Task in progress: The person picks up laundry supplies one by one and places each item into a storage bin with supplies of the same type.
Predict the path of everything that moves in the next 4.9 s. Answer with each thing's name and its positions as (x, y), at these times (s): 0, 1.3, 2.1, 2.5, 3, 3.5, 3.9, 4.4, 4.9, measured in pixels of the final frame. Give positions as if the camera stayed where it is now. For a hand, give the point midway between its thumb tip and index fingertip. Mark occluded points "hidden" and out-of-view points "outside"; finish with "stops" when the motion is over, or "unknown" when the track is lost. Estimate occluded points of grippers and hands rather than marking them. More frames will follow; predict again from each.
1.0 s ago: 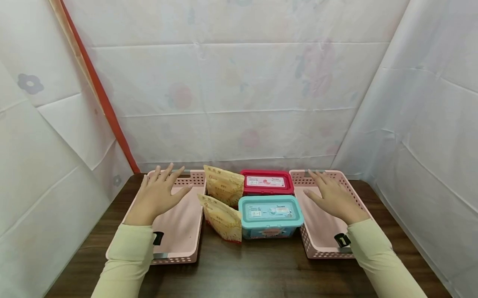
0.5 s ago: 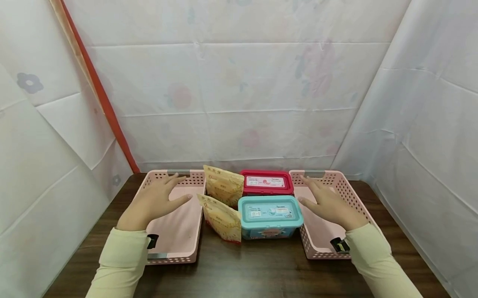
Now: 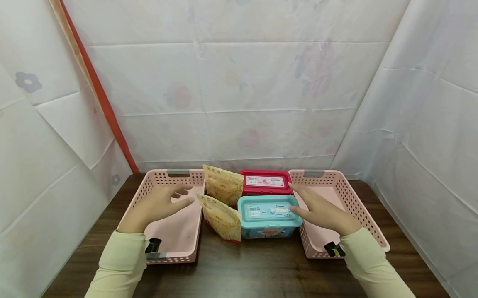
yellow soap pouch with red bottom edge: (221, 219) (221, 219) (221, 219) (222, 218) (222, 218) (222, 218) (221, 214) (221, 209) (220, 204)
left hand: (186, 195) (193, 202) (197, 205) (196, 205) (196, 203) (196, 201) (195, 196) (194, 189) (192, 185)
right hand: (283, 196) (252, 210) (232, 222) (231, 227) (231, 227) (232, 225) (231, 223) (232, 218) (231, 212)

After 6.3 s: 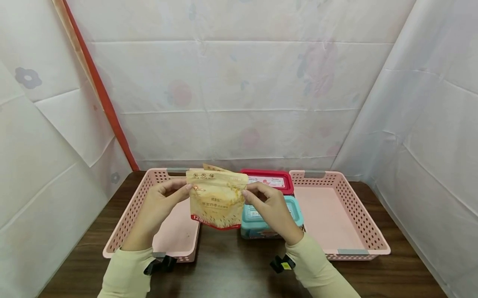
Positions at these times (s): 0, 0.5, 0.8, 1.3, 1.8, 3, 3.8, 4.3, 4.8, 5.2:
yellow soap pouch with red bottom edge: (217, 199) (218, 199) (215, 197) (205, 193) (189, 190) (168, 184) (168, 178) stops
left hand: (184, 185) (185, 187) (181, 186) (170, 182) (154, 179) (133, 175) (133, 169) (139, 171) (140, 173) (140, 175)
right hand: (236, 195) (239, 189) (235, 188) (224, 185) (209, 182) (186, 176) (184, 172) (184, 172) (183, 175) (182, 177)

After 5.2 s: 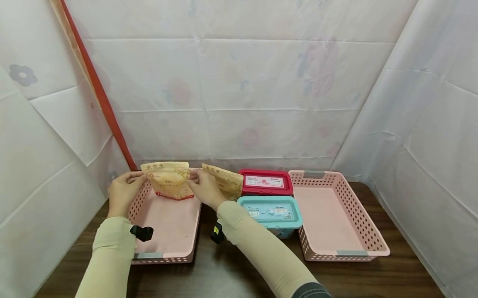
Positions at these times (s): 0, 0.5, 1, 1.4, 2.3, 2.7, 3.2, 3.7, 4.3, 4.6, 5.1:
left hand: (138, 174) (139, 173) (139, 172) (138, 172) (139, 173) (143, 172) (154, 175) (168, 176) (182, 175) (187, 176) (194, 174)
right hand: (180, 177) (180, 176) (180, 176) (179, 176) (180, 177) (183, 177) (198, 181) (221, 185) (234, 187) stops

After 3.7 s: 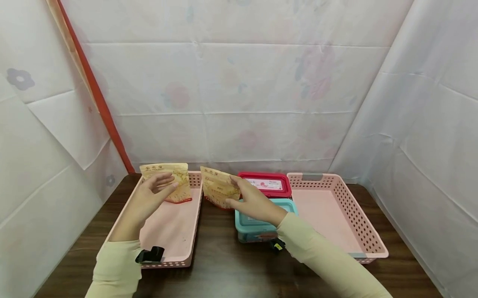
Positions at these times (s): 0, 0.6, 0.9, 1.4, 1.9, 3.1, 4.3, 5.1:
yellow soap pouch with red bottom edge: (220, 188) (220, 188) (220, 188) (220, 188) (220, 188) (222, 188) (221, 188) (222, 178)
left hand: (167, 179) (181, 178) (185, 178) (193, 177) (197, 176) (198, 177) (198, 176) (197, 164)
right hand: (220, 188) (232, 189) (236, 189) (236, 189) (236, 187) (233, 192) (233, 191) (235, 181)

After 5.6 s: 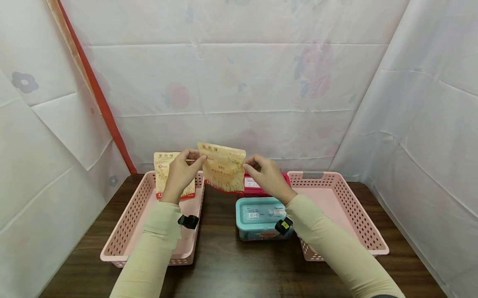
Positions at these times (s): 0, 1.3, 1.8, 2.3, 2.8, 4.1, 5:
yellow soap pouch with red bottom edge: (223, 167) (223, 171) (223, 171) (214, 173) (196, 175) (164, 189) (163, 196)
left hand: (197, 155) (195, 158) (193, 159) (184, 160) (164, 163) (129, 177) (131, 186)
right hand: (237, 167) (241, 161) (241, 161) (232, 163) (214, 167) (180, 183) (178, 189)

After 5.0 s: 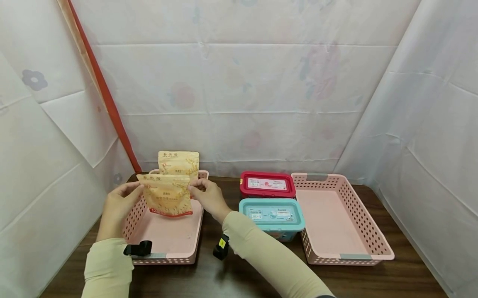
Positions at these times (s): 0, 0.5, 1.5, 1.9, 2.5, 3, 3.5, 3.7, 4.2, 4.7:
left hand: (135, 185) (135, 189) (134, 191) (136, 189) (134, 189) (133, 188) (132, 185) (137, 185) (158, 187) (181, 192)
right hand: (181, 188) (181, 191) (181, 196) (180, 196) (181, 191) (183, 189) (189, 189) (193, 190) (210, 192) (233, 191)

